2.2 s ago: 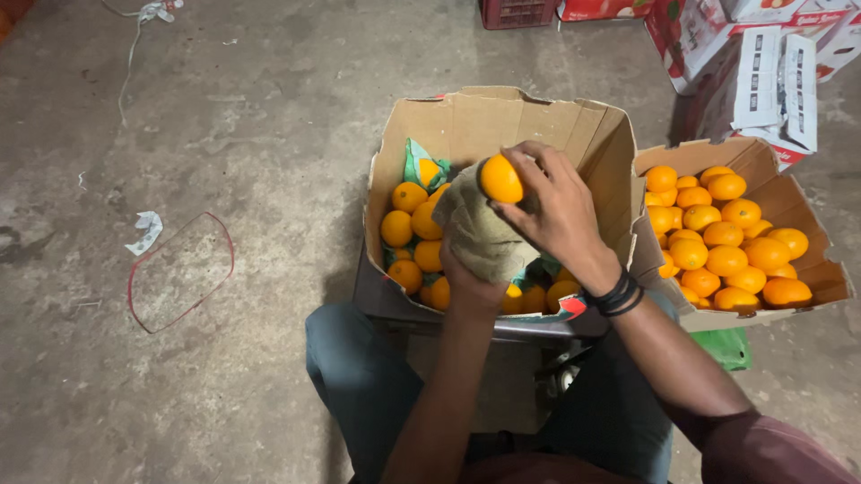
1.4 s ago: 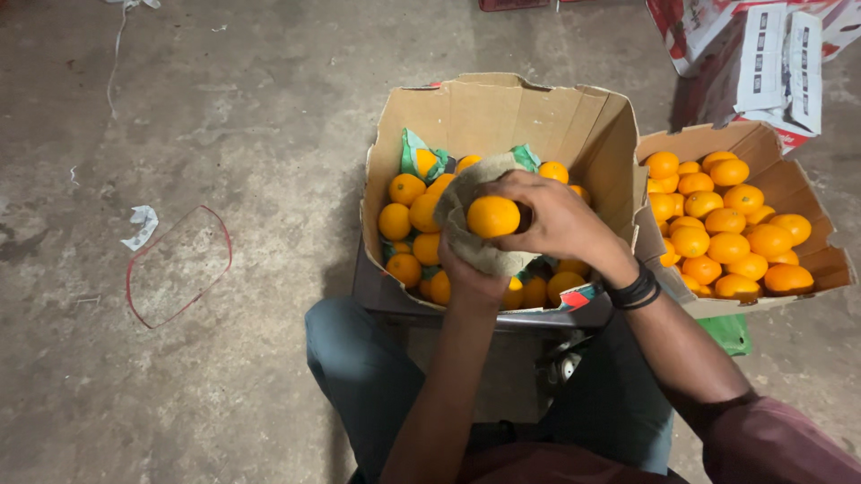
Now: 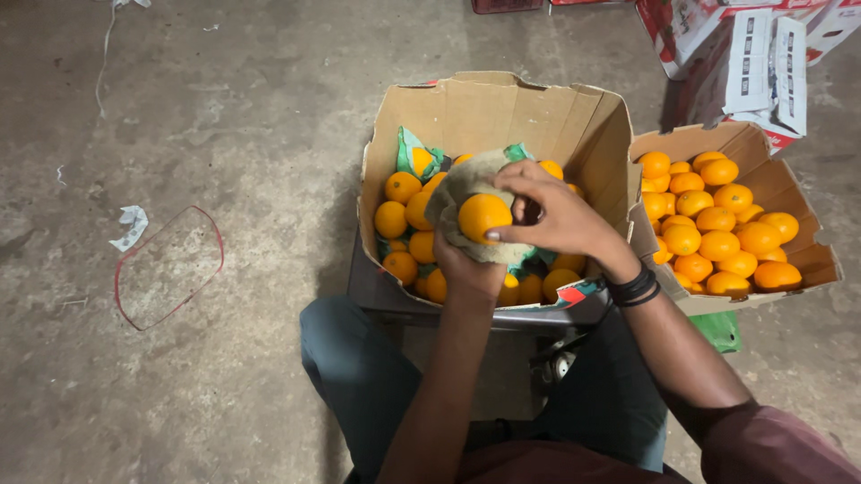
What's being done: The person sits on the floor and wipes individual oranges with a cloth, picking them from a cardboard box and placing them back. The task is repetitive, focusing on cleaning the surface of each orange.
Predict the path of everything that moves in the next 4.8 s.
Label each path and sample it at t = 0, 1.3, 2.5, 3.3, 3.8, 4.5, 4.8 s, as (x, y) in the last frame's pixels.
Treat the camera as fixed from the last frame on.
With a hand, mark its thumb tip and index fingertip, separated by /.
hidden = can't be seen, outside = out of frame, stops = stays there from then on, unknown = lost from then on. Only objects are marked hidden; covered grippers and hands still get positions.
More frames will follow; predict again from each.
orange: (484, 218) (500, 197) (499, 184) (484, 214) (490, 200) (504, 176) (495, 222)
right hand: (495, 238)/(487, 184) (494, 225)/(494, 172) (486, 205)/(508, 157) (482, 239)/(482, 184) (485, 209)/(505, 181) (497, 200)/(510, 141) (500, 248)/(488, 202)

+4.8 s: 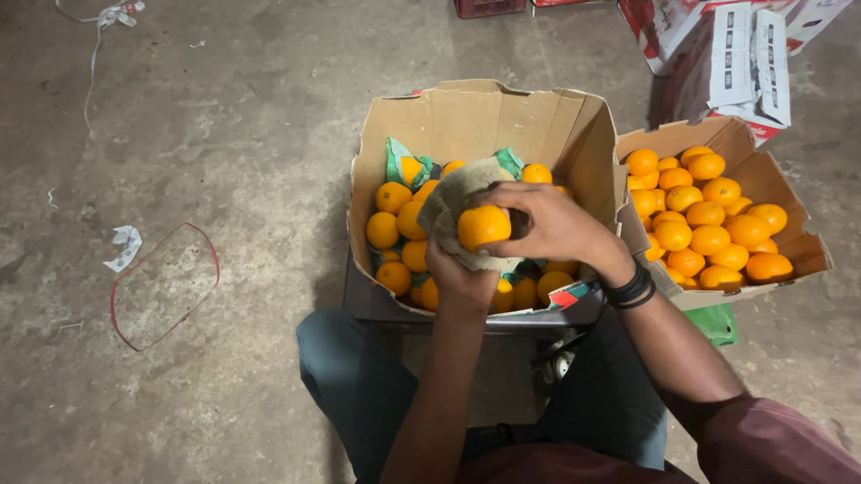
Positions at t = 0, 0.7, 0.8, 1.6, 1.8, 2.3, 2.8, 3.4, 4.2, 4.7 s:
beige wiping cloth: (464, 212) (470, 221) (472, 222) (465, 211) (470, 221) (483, 219) (485, 243) (475, 232) (463, 211) (473, 215)
orange: (483, 227) (487, 194) (484, 200) (485, 229) (491, 199) (610, 166) (632, 171) (660, 178) stops
orange: (413, 221) (413, 221) (413, 221) (413, 221) (413, 221) (413, 221) (413, 221) (435, 142) (486, 224) (492, 220)
left hand: (438, 213)/(460, 185) (440, 213)/(463, 183) (439, 214)/(461, 183) (436, 217)/(457, 189) (442, 214)/(460, 186) (445, 217)/(469, 193) (447, 229)/(474, 208) (438, 225)/(467, 201) (433, 219)/(456, 190) (448, 213)/(478, 191)
right hand: (489, 253)/(474, 208) (485, 218)/(492, 172) (479, 224)/(482, 179) (484, 246)/(484, 203) (486, 223)/(490, 174) (588, 189)/(624, 143) (421, 219)/(394, 194) (445, 163)/(429, 120) (509, 200)/(509, 181) (501, 205)/(517, 228)

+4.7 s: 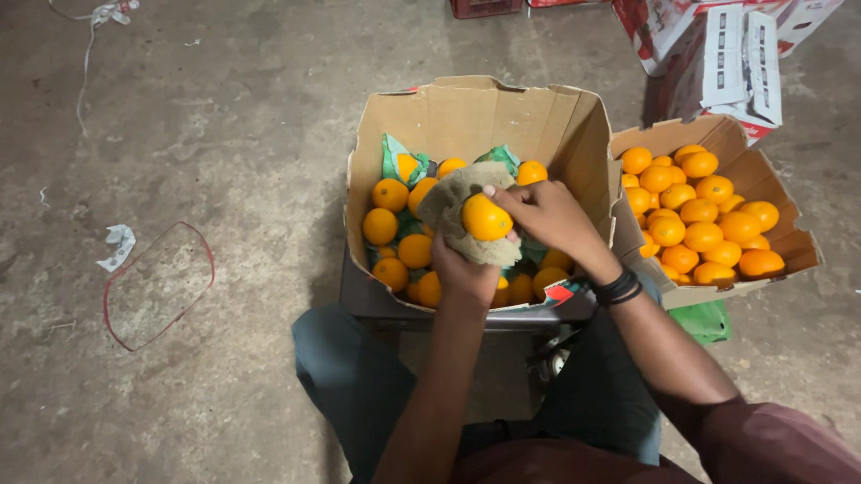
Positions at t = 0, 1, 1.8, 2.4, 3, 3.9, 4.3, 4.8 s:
beige wiping cloth: (468, 211) (474, 213) (469, 209) (468, 210) (464, 210) (475, 215) (479, 220) (481, 226)
orange: (487, 216) (492, 218) (487, 210) (489, 206) (483, 221) (491, 195) (494, 181) (499, 186)
right hand: (496, 202)/(511, 225) (487, 229)/(495, 205) (485, 221)/(492, 178) (496, 238)/(493, 185) (487, 244)/(481, 195) (491, 230)/(495, 164) (488, 212)/(498, 154) (491, 221)/(494, 157)

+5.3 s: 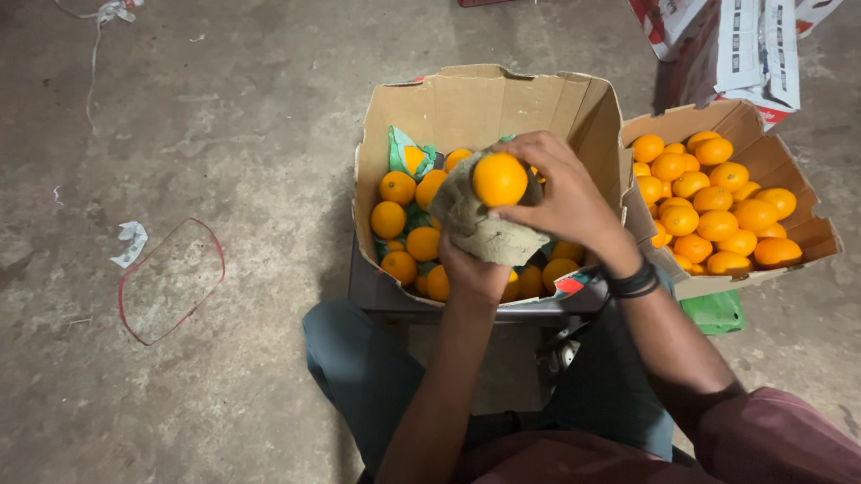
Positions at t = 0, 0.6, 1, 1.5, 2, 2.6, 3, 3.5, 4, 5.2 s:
beige wiping cloth: (484, 215) (478, 210) (476, 214) (482, 213) (473, 210) (473, 211) (467, 208) (470, 211) (468, 207) (332, 172)
orange: (499, 180) (492, 210) (490, 190) (497, 185) (487, 216) (488, 209) (482, 214) (486, 213) (485, 211) hidden
left hand: (446, 210)/(470, 179) (440, 211)/(463, 179) (446, 208)/(469, 176) (472, 210)/(467, 176) (441, 212)/(467, 182) (441, 211)/(465, 180) (439, 209)/(465, 181) (440, 211)/(461, 181) (440, 211)/(462, 179) (359, 214)/(297, 188)
right hand: (493, 214)/(499, 151) (496, 229)/(489, 174) (493, 225)/(482, 175) (498, 209)/(501, 144) (502, 237)/(481, 193) (493, 233)/(478, 196) (494, 234)/(482, 189) (493, 241)/(477, 187) (495, 239)/(483, 185) (424, 257)/(390, 227)

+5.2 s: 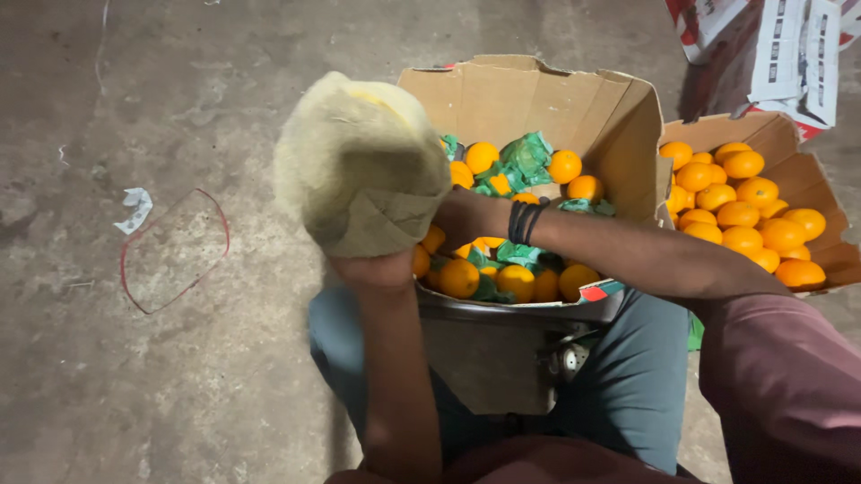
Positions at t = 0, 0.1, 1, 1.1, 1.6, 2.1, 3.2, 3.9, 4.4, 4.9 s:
beige wiping cloth: (363, 164) (375, 167) (482, 207) (488, 205) (484, 197) (484, 190) (480, 203) stops
orange: (432, 238) (435, 242) (513, 202) (518, 203) (516, 187) (509, 185) (506, 206) (500, 192) (509, 195) (514, 189)
left hand: (389, 211)/(325, 178) (380, 211)/(342, 173) (446, 211)/(485, 171) (449, 207)/(484, 170) (446, 188)/(476, 157) (445, 180)/(483, 154) (445, 189)/(480, 163) (444, 184)/(486, 158) (446, 188)/(474, 161) (452, 190)/(480, 161)
right hand: (441, 254)/(409, 221) (444, 261)/(408, 224) (519, 232)/(519, 180) (515, 235)/(516, 182) (516, 205)/(522, 159) (518, 189)/(524, 153) (519, 199)/(517, 164) (509, 215)/(513, 168) (502, 221)/(514, 166) (511, 215)/(522, 164)

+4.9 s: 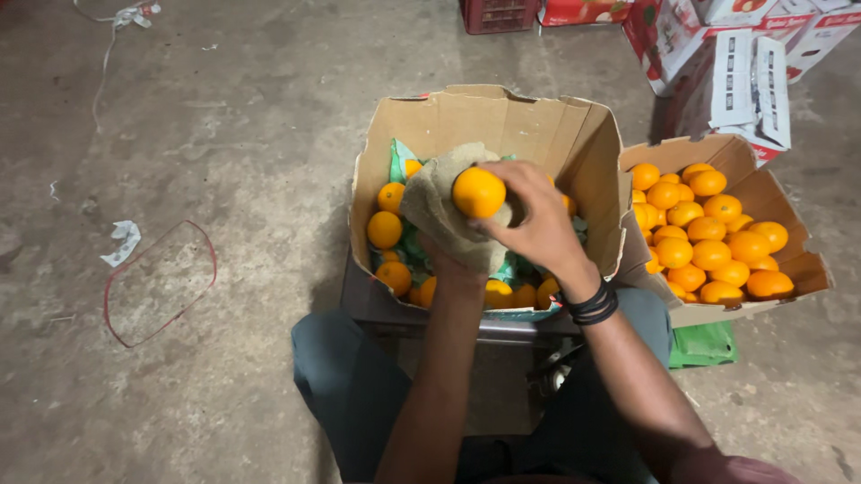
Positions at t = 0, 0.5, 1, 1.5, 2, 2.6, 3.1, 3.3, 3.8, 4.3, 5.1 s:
orange: (479, 192) (474, 195) (471, 189) (478, 196) (471, 206) (470, 212) (489, 209) (474, 212) (480, 213) (473, 204) (466, 197)
left hand: (427, 198)/(452, 172) (418, 205)/(453, 173) (413, 204)/(447, 169) (423, 197)/(467, 173) (419, 196)/(458, 172) (434, 208)/(460, 176) (423, 196)/(460, 165) (417, 203)/(452, 173) (413, 203)/(448, 173) (410, 208)/(446, 173) (409, 215)/(446, 167)
right hand: (480, 218)/(486, 171) (477, 220)/(482, 173) (474, 217)/(484, 167) (495, 196)/(498, 171) (488, 207)/(490, 176) (478, 247)/(480, 185) (481, 228)/(484, 177) (481, 239)/(474, 188) (477, 237)/(478, 179) (481, 235)/(472, 176) (475, 222)/(479, 151)

